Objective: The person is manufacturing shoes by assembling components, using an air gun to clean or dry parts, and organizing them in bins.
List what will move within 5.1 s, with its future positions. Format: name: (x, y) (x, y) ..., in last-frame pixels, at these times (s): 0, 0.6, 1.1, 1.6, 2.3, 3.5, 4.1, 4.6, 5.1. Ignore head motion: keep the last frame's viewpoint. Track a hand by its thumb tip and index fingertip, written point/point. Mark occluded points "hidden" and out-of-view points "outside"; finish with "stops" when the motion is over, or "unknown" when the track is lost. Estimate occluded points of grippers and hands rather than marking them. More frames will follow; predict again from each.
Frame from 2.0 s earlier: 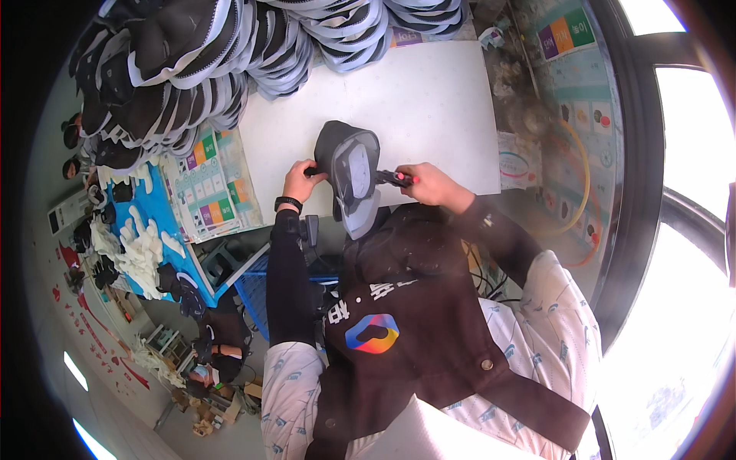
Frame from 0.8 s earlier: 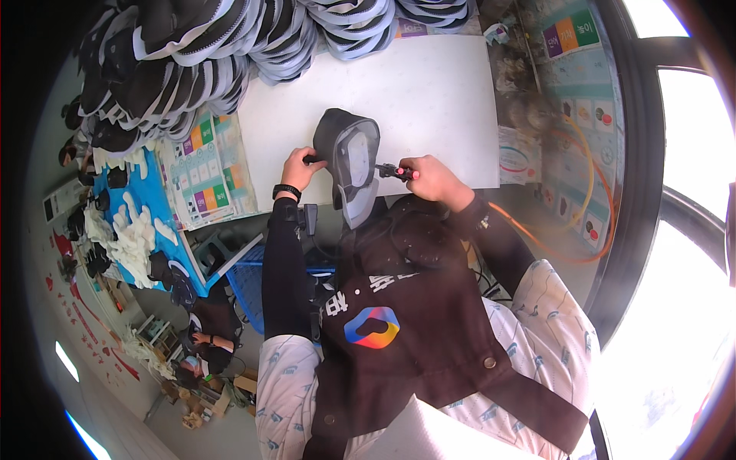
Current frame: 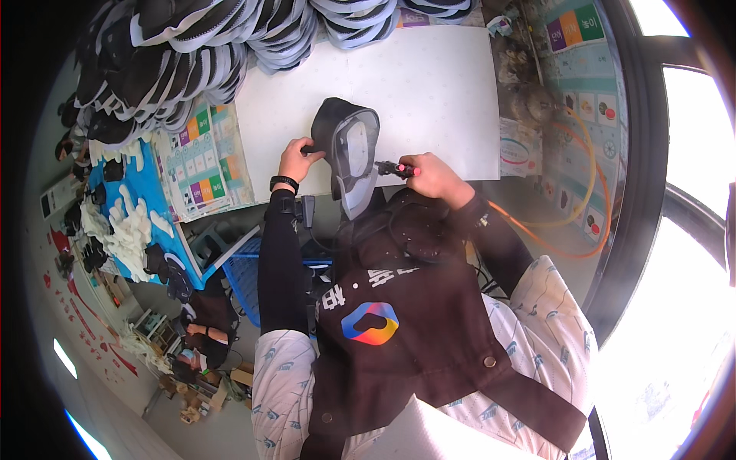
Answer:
black shoe upper with grey lining: (346, 154) (348, 144) (344, 106) (350, 97) (349, 93) (312, 131) (330, 164) stops
black air spray gun with red knob: (394, 169) (403, 144) (400, 104) (398, 112) (400, 94) (442, 117) (393, 155) (372, 166) (368, 156)
left hand: (322, 154)/(311, 144) (319, 134)/(310, 129) (319, 86)/(313, 89) (330, 75)/(321, 80) (331, 74)/(322, 80) (290, 135)/(297, 138) (304, 174)/(308, 167) (300, 175)/(302, 167) (299, 176)/(307, 174)
right hand: (408, 176)/(402, 173) (418, 154)/(409, 146) (417, 121)/(412, 112) (415, 116)/(410, 113) (417, 107)/(409, 100) (453, 139)/(440, 122) (408, 164)/(398, 159) (391, 170)/(382, 167) (385, 164)/(375, 160)

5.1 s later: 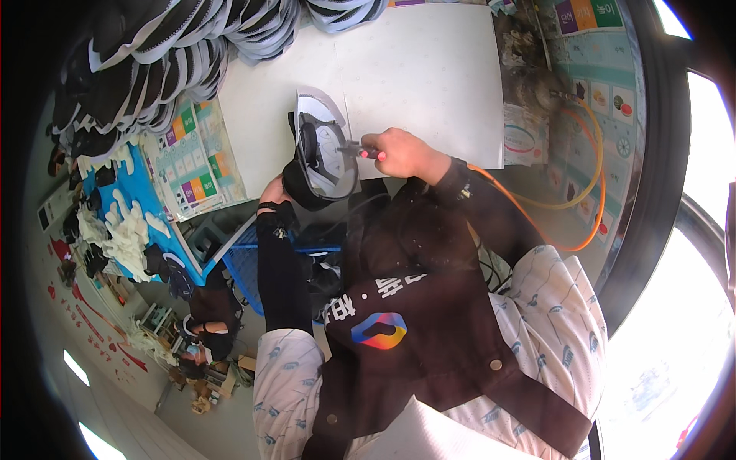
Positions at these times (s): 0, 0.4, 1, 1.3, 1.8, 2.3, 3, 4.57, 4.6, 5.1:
black shoe upper with grey lining: (322, 152) (320, 149) (320, 150) (319, 150) (322, 136) (276, 141) (313, 108) (265, 104) (282, 102) (291, 115)
black air spray gun with red knob: (361, 151) (362, 158) (374, 172) (369, 150) (422, 104) (424, 113) (407, 123) (416, 132) (412, 132) (379, 105)
left hand: (291, 169)/(300, 166) (292, 168)/(299, 163) (292, 169)/(298, 163) (291, 168)/(298, 164) (278, 159)/(278, 155) (296, 135)/(277, 139) (352, 81)/(342, 96) (301, 123)/(288, 130) (316, 121)/(303, 125) (327, 124)/(326, 129)
right hand: (380, 158)/(369, 154) (382, 160)/(373, 160) (389, 170)/(383, 170) (383, 154)/(379, 154) (434, 129)/(418, 114) (437, 136)/(423, 123) (424, 133)/(417, 129) (428, 151)/(421, 142) (424, 152)/(418, 142) (394, 112)/(386, 110)

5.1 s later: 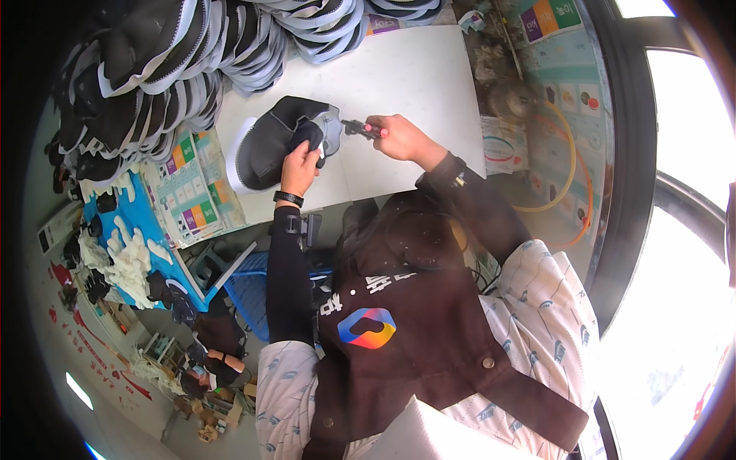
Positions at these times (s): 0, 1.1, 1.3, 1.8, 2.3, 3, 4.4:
black shoe upper with grey lining: (284, 143) (297, 172) (296, 172) (289, 172) (271, 153) (274, 141) (282, 154)
black air spray gun with red knob: (362, 129) (363, 148) (364, 161) (366, 157) (405, 118) (388, 127) (355, 153)
left hand: (317, 150)/(316, 155) (329, 189)/(330, 184) (330, 189)/(330, 184) (322, 187)/(318, 185) (246, 197)/(243, 198) (274, 172)/(269, 164) (287, 201)/(284, 188)
right hand: (376, 135)/(370, 133) (374, 155)/(378, 162) (376, 170)/(380, 174) (378, 176)/(376, 169) (404, 146)/(402, 134) (393, 154)/(390, 141) (377, 168)/(369, 160)

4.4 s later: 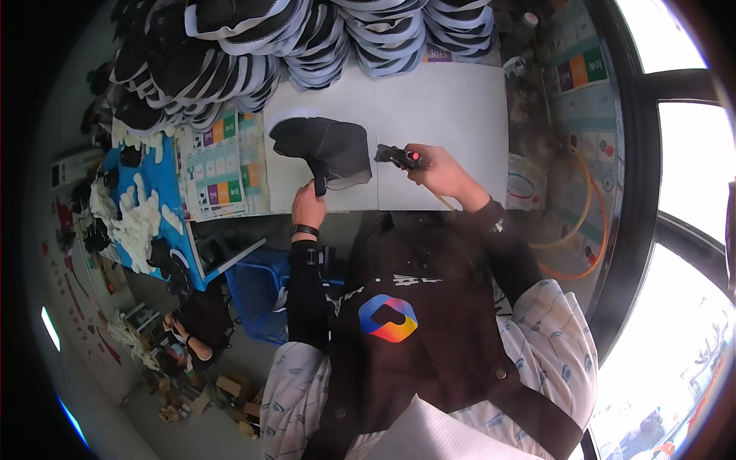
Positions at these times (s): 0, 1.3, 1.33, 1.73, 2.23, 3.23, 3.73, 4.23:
black shoe upper with grey lining: (323, 149) (312, 150) (312, 150) (319, 176) (320, 176) (328, 165) (333, 165) (320, 162)
black air spray gun with red knob: (399, 158) (414, 152) (413, 157) (411, 166) (410, 162) (419, 155) (420, 157) (399, 160)
left hand: (318, 194)/(317, 182) (313, 185)/(308, 185) (312, 184)/(307, 185) (281, 175)/(284, 183) (283, 176)/(286, 180) (295, 165)/(297, 171) (302, 162)/(306, 170) (289, 167)/(300, 176)
right hand: (416, 175)/(410, 166) (418, 175)/(412, 170) (418, 179)/(411, 174) (417, 186)/(408, 179) (407, 186)/(401, 181) (416, 179)/(411, 173) (416, 178)/(413, 170) (415, 174)/(411, 165)

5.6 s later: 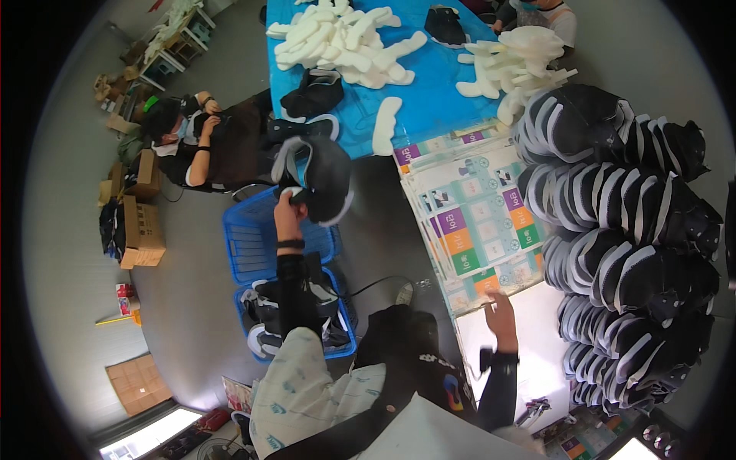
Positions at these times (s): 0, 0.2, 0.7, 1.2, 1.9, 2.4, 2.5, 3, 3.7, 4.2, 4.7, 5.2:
black shoe upper with grey lining: (316, 178) (304, 230) (299, 263) (286, 197) (329, 179) (306, 223) (305, 226) (277, 262) (300, 218) (324, 177) (350, 137) (296, 74)
black shoe upper with pale edging: (302, 130) (302, 130) (302, 130) (302, 130) (302, 130) (290, 132) (287, 131) (272, 129) (295, 134) (303, 131) stops
thin silver pen: (478, 307) (437, 238) (388, 173) (386, 153) (384, 125) stops
left hand: (288, 191)/(298, 194) (273, 230)/(283, 236) (282, 261)/(285, 270) (277, 200)/(274, 210) (318, 171)/(314, 185) (290, 221)/(293, 237) (287, 226)/(290, 242) (258, 267)/(266, 282) (275, 224)/(278, 241) (301, 171)/(303, 190) (332, 129)/(339, 141) (257, 86)/(264, 95)
right hand: (487, 304)/(488, 293) (443, 252)/(440, 242) (369, 195)/(367, 177) (393, 141)/(394, 136) (359, 113)/(361, 105) (272, 151)/(267, 144) (270, 157)/(266, 141) (265, 191)/(250, 189) (313, 133)/(291, 115) (247, 45)/(216, 13) (402, 133)/(412, 111) (404, 140)/(414, 129)

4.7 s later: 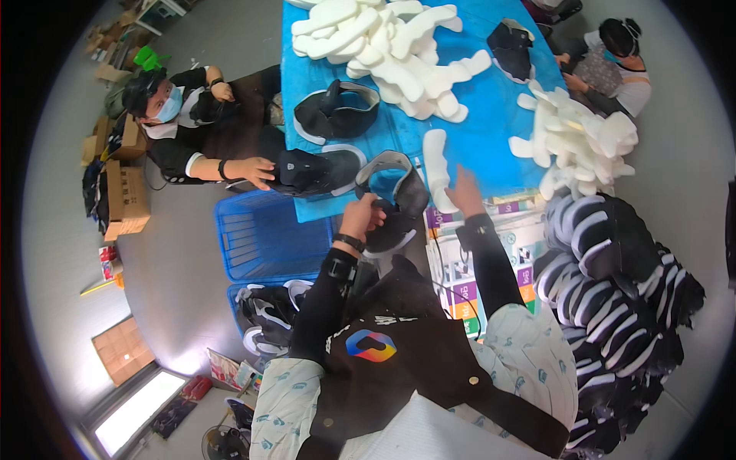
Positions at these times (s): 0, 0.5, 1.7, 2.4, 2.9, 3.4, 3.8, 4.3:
black shoe upper with grey lining: (391, 201) (344, 139) (391, 171) stops
left hand: (374, 193)/(380, 208) (289, 166)/(302, 186) (321, 335)/(327, 330) (321, 413)/(323, 405) (276, 421)/(286, 420) (194, 432)/(189, 418) (154, 389)/(155, 378) (143, 344)/(143, 344)
right hand: (444, 189)/(460, 165) (442, 192)/(455, 181) (453, 217)/(457, 214) (392, 316)/(396, 315) (260, 393)/(261, 389) (200, 434)/(189, 429) (156, 370)/(154, 368) (126, 274)/(128, 270)

